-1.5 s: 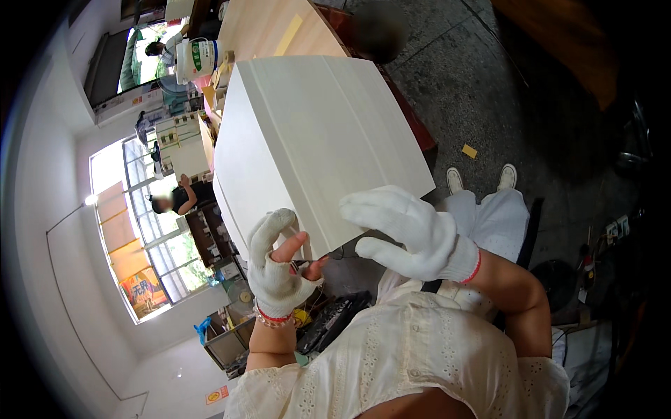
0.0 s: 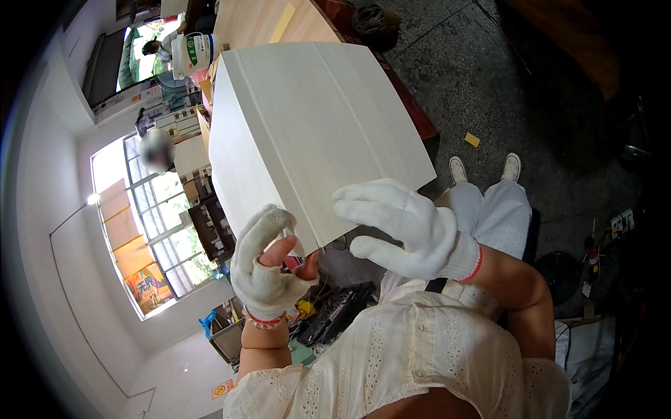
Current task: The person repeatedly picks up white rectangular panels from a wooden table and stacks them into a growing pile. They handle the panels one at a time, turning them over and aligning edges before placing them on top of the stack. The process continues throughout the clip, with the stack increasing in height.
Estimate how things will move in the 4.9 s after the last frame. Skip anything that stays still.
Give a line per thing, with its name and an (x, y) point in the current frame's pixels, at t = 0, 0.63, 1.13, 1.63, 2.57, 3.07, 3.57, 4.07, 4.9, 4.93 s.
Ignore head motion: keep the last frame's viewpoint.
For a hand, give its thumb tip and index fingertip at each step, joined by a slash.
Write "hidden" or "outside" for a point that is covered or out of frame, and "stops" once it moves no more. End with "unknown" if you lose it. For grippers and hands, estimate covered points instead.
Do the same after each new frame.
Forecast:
white paper panel: (243, 157) (243, 159) (243, 158) (241, 158) (236, 164) (174, 202) (171, 233) (173, 245) (186, 221) (186, 221)
left hand: (311, 247)/(293, 235) (311, 248)/(292, 235) (310, 250)/(288, 237) (310, 252)/(289, 236) (307, 237)/(269, 210) (181, 254)/(170, 239) (169, 273)/(165, 262) (169, 264)/(164, 255) (169, 251)/(167, 242) (169, 250)/(167, 242)

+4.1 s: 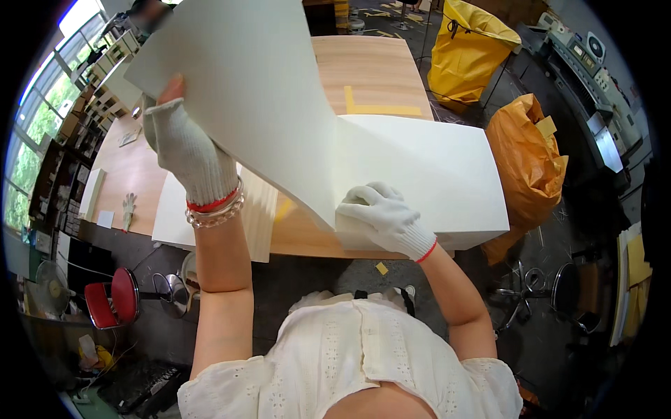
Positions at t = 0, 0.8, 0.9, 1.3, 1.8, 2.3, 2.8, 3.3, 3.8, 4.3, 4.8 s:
white paper panel: (252, 94) (236, 106) (233, 106) (204, 91) (115, 91) (166, 145) (201, 177) (205, 175) (192, 184) stops
left hand: (165, 99)/(184, 79) (139, 97)/(154, 83) (138, 96)/(152, 83) (125, 62)/(134, 53) (52, 124)/(54, 117) (226, 59)/(226, 41) (174, 151)/(170, 162) (177, 144)/(174, 154) (149, 228)/(150, 207) (160, 239)/(156, 222) (160, 241)/(158, 226)
right hand: (362, 219)/(347, 212) (354, 223)/(345, 211) (354, 222)/(344, 211) (352, 222)/(348, 214) (243, 166)/(270, 113) (204, 193)/(212, 172) (211, 199)/(237, 191) (217, 197)/(238, 198) (210, 221)/(229, 201) (217, 250)/(213, 220) (225, 251)/(218, 221)

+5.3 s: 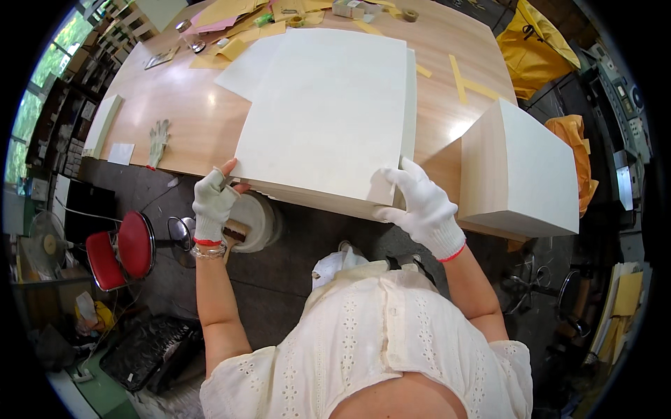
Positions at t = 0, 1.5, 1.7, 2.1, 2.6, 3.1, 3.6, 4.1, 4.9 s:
white paper panel: (327, 113) (348, 97) stops
white paper panel: (540, 166) (540, 166) (540, 166) (540, 166) (547, 167) (547, 166) (548, 166) (547, 170) (530, 61)
left hand: (235, 186)/(234, 160) (210, 183)/(199, 156) (330, 176)/(321, 138) (550, 219)/(564, 209) (558, 219)/(567, 216) (556, 219)/(567, 215) (559, 218)/(569, 215) (559, 215)/(575, 206) (610, 109)/(602, 84)
right hand: (380, 211)/(389, 173) (413, 238)/(412, 211) (477, 245)/(469, 232) (531, 266)/(529, 256) (544, 259)/(543, 250) (544, 253)/(540, 246) (560, 253)/(560, 242) (577, 235)/(574, 225) (496, 211)/(507, 191)

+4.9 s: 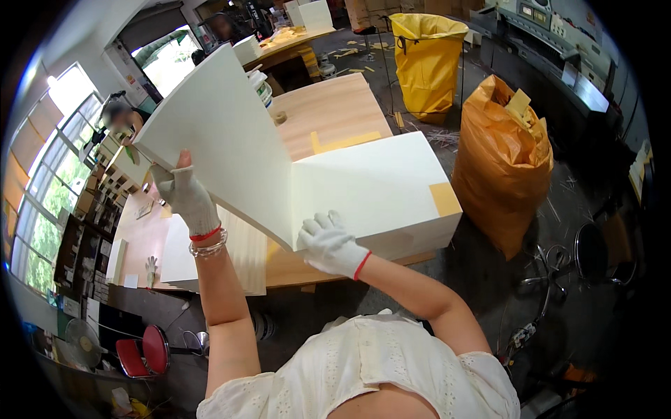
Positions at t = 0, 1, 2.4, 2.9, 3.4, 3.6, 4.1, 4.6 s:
white paper panel: (225, 141) (171, 133) (205, 237) (194, 239) (196, 238) (196, 238) (193, 226) (193, 226)
left hand: (181, 149)/(173, 146) (153, 169)/(109, 175) (176, 218)/(176, 215) (173, 286)/(168, 275) (173, 286)/(172, 277) (176, 286)/(172, 277) (148, 282)/(143, 277) (394, 225)/(398, 212)
right hand: (310, 254)/(305, 233) (229, 218)/(237, 178) (215, 239)/(234, 238) (219, 238)/(226, 227) (219, 238)/(225, 226) (219, 238)/(225, 226) (234, 250)/(241, 240) (371, 284)/(368, 268)

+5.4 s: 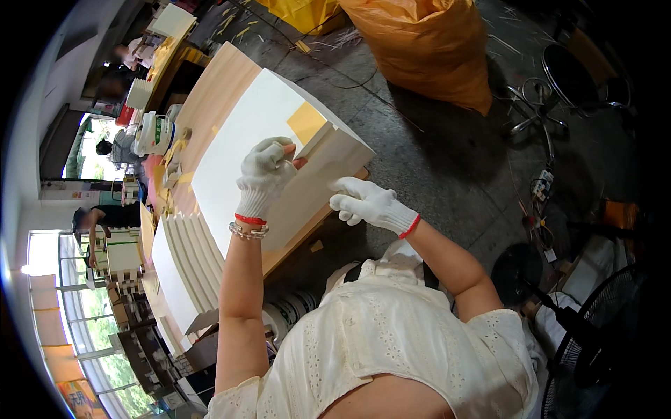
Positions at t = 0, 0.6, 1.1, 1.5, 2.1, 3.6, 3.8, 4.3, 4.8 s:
white paper panel: (252, 152) (251, 147) (248, 152) (239, 162) (137, 231) (173, 275) (184, 272) (186, 272) (181, 283)
left hand: (292, 162)/(291, 157) (297, 165)/(289, 151) (288, 172)/(279, 152) (266, 166)/(254, 139) (130, 269)/(115, 276) (140, 289)/(137, 284) (161, 288)/(163, 289) (159, 272)/(164, 277) (194, 331)/(187, 323)
right hand: (334, 201)/(332, 191) (341, 194)/(335, 185) (309, 158)/(306, 166) (292, 161)/(289, 146) (246, 258)/(230, 246) (172, 287)/(175, 276) (182, 286)/(190, 272) (178, 292)/(189, 279) (206, 317)/(187, 299)

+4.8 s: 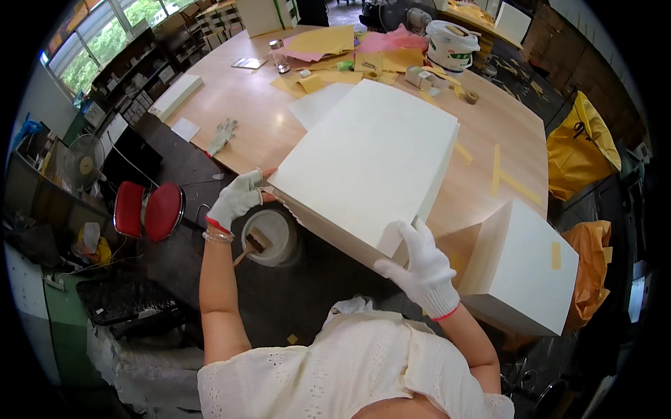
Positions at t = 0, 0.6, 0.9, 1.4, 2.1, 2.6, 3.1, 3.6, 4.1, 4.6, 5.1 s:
white paper panel: (535, 262) (535, 262) (535, 262) (535, 262) (535, 262) (538, 261) (540, 260) (543, 267) (561, 181) (506, 147) (561, 113)
left hand: (271, 189)/(274, 169) (267, 189)/(273, 176) (265, 189)/(270, 175) (260, 191)/(266, 175) (528, 306)/(540, 303) (536, 304)/(542, 305) (538, 305)/(545, 306) (543, 310)/(558, 303) (590, 236)/(593, 217) (537, 157)/(524, 138) (605, 192)/(610, 160)
right hand: (384, 264)/(404, 222) (389, 262)/(402, 226) (388, 261)/(399, 227) (383, 262)/(392, 229) (489, 335)/(495, 317) (509, 352)/(516, 337) (514, 348)/(521, 333) (557, 333)/(553, 320) (520, 307)/(531, 291) (470, 295)/(488, 280) (500, 249)/(545, 226)

